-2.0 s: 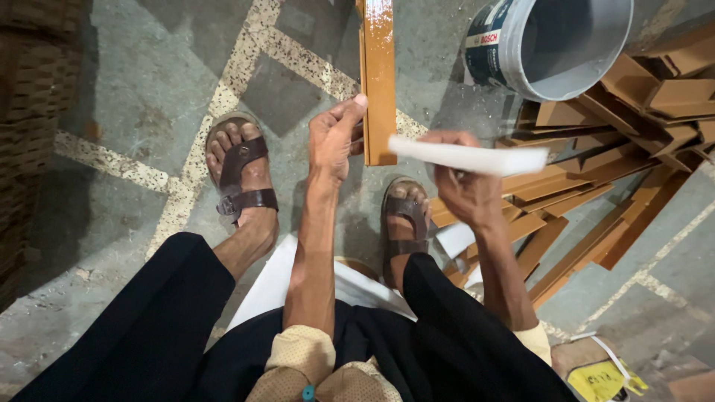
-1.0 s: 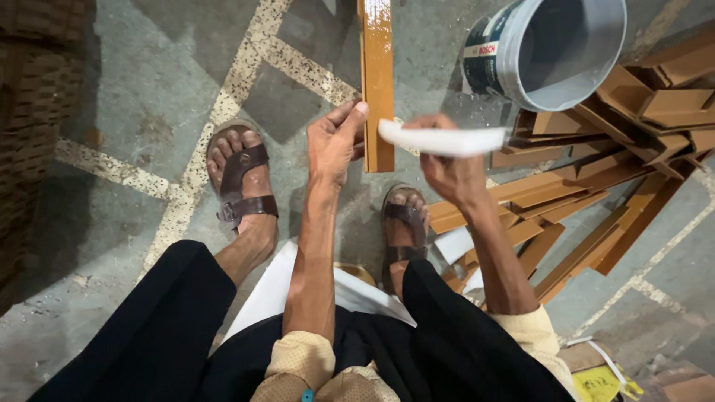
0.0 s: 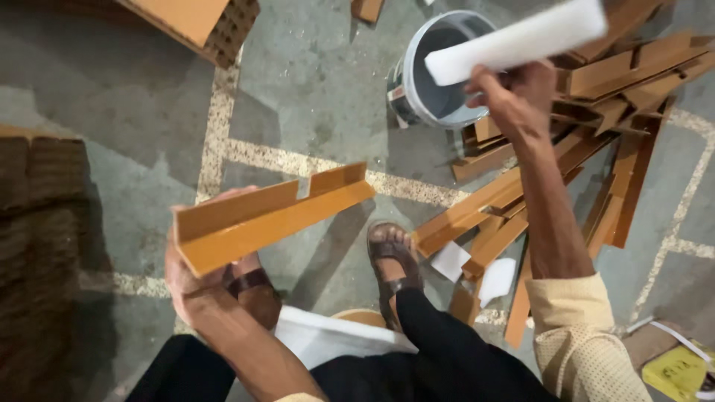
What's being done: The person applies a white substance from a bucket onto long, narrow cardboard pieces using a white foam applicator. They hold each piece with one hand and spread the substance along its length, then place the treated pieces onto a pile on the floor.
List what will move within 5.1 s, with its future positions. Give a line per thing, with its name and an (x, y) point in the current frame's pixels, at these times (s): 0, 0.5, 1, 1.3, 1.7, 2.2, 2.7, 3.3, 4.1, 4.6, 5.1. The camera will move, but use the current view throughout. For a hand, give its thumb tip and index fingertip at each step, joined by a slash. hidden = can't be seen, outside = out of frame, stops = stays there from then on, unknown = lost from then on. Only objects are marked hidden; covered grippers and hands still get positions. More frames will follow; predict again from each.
white foam strip: (516, 42) (438, 44) (538, 65) (518, 94) (493, 137) (382, 166) (384, 175) (379, 181) (438, 175) (389, 210) (391, 221)
notched brown cardboard angle piece: (279, 212) (278, 163) (289, 168) (286, 168) (280, 165) (281, 163) (288, 173) (288, 181) (302, 173) (303, 164) (307, 158)
left hand: (203, 206)/(229, 195) (187, 204)/(207, 179) (204, 186)/(194, 153) (206, 190)/(187, 156) (196, 192)/(169, 156) (229, 192)/(206, 149) (233, 197)/(236, 162) (259, 200)/(261, 167) (254, 186)/(254, 155) (255, 188)/(261, 162) (262, 193)/(268, 161)
right hand: (477, 70)/(479, 59) (435, 73)/(433, 61) (520, 72)/(517, 71) (512, 99)/(506, 100) (486, 146)/(486, 146) (364, 174)/(365, 175) (358, 178)/(356, 181) (346, 190)/(349, 178) (384, 186)/(402, 158) (356, 204)/(352, 180) (347, 223)/(349, 184)

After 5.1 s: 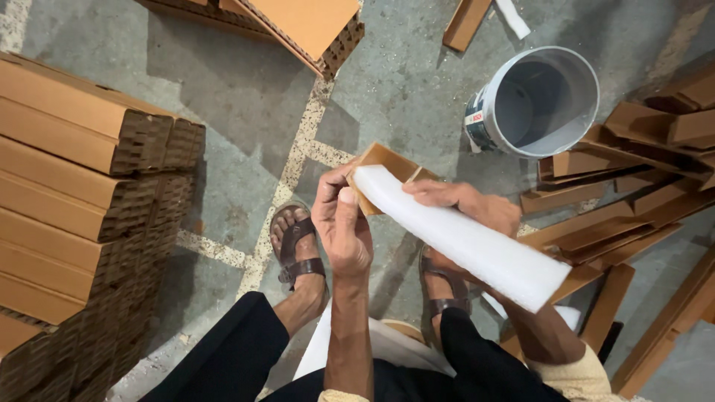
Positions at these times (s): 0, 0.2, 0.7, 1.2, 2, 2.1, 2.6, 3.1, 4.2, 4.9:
white foam strip: (458, 237) (471, 218) (473, 204) (496, 193) (400, 97) (388, 96) (395, 108) (404, 121) (414, 189) (473, 191)
notched brown cardboard angle piece: (389, 170) (386, 182) (382, 181) (380, 126) (393, 167) (388, 168) (385, 169) (385, 169) (386, 161) (387, 149)
left hand: (347, 193)/(356, 168) (340, 190)/(348, 165) (338, 183)/(345, 156) (391, 176)/(410, 179) (382, 201)/(398, 206) (382, 199)/(394, 209) (380, 199)/(397, 200) (380, 199)/(395, 201) (378, 191)/(394, 192) (374, 177)/(385, 172)
right hand: (416, 232)/(424, 196) (431, 208)/(434, 190) (438, 182)/(442, 176) (458, 178)/(465, 169) (402, 118)/(401, 106) (398, 112)/(392, 100) (402, 129)/(391, 124) (411, 150)/(402, 143) (427, 211)/(416, 203) (461, 215)/(450, 207)

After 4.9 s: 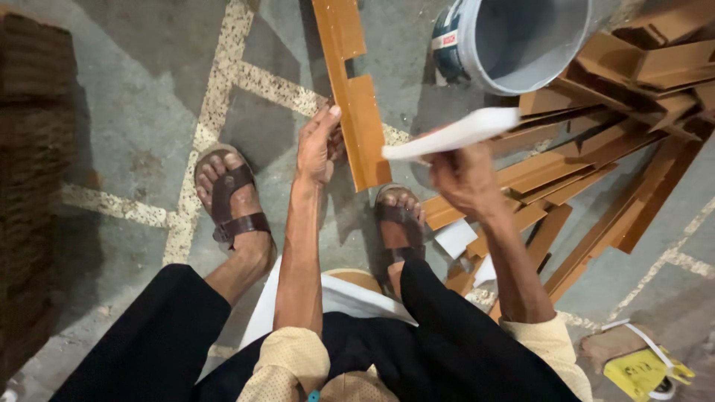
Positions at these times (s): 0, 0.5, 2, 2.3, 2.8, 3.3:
white foam strip: (451, 134) (487, 178) (654, 193) (639, 186) (609, 48) (601, 39)
notched brown cardboard angle piece: (350, 76) outside hidden hidden hidden hidden
notched brown cardboard angle piece: (503, 186) (503, 186) (408, 157) (398, 154) (401, 159) (358, 180)
left hand: (334, 112)/(346, 105) (350, 28)/outside (346, 173)/(332, 165) (327, 173)/(308, 149) (332, 176)/(316, 154) (462, 160)/(461, 144)
right hand: (436, 161)/(425, 152) (468, 193)/(461, 188) (608, 183)/(600, 177) (590, 173)/(580, 170) (553, 62)/(574, 47) (565, 38)/(579, 23)

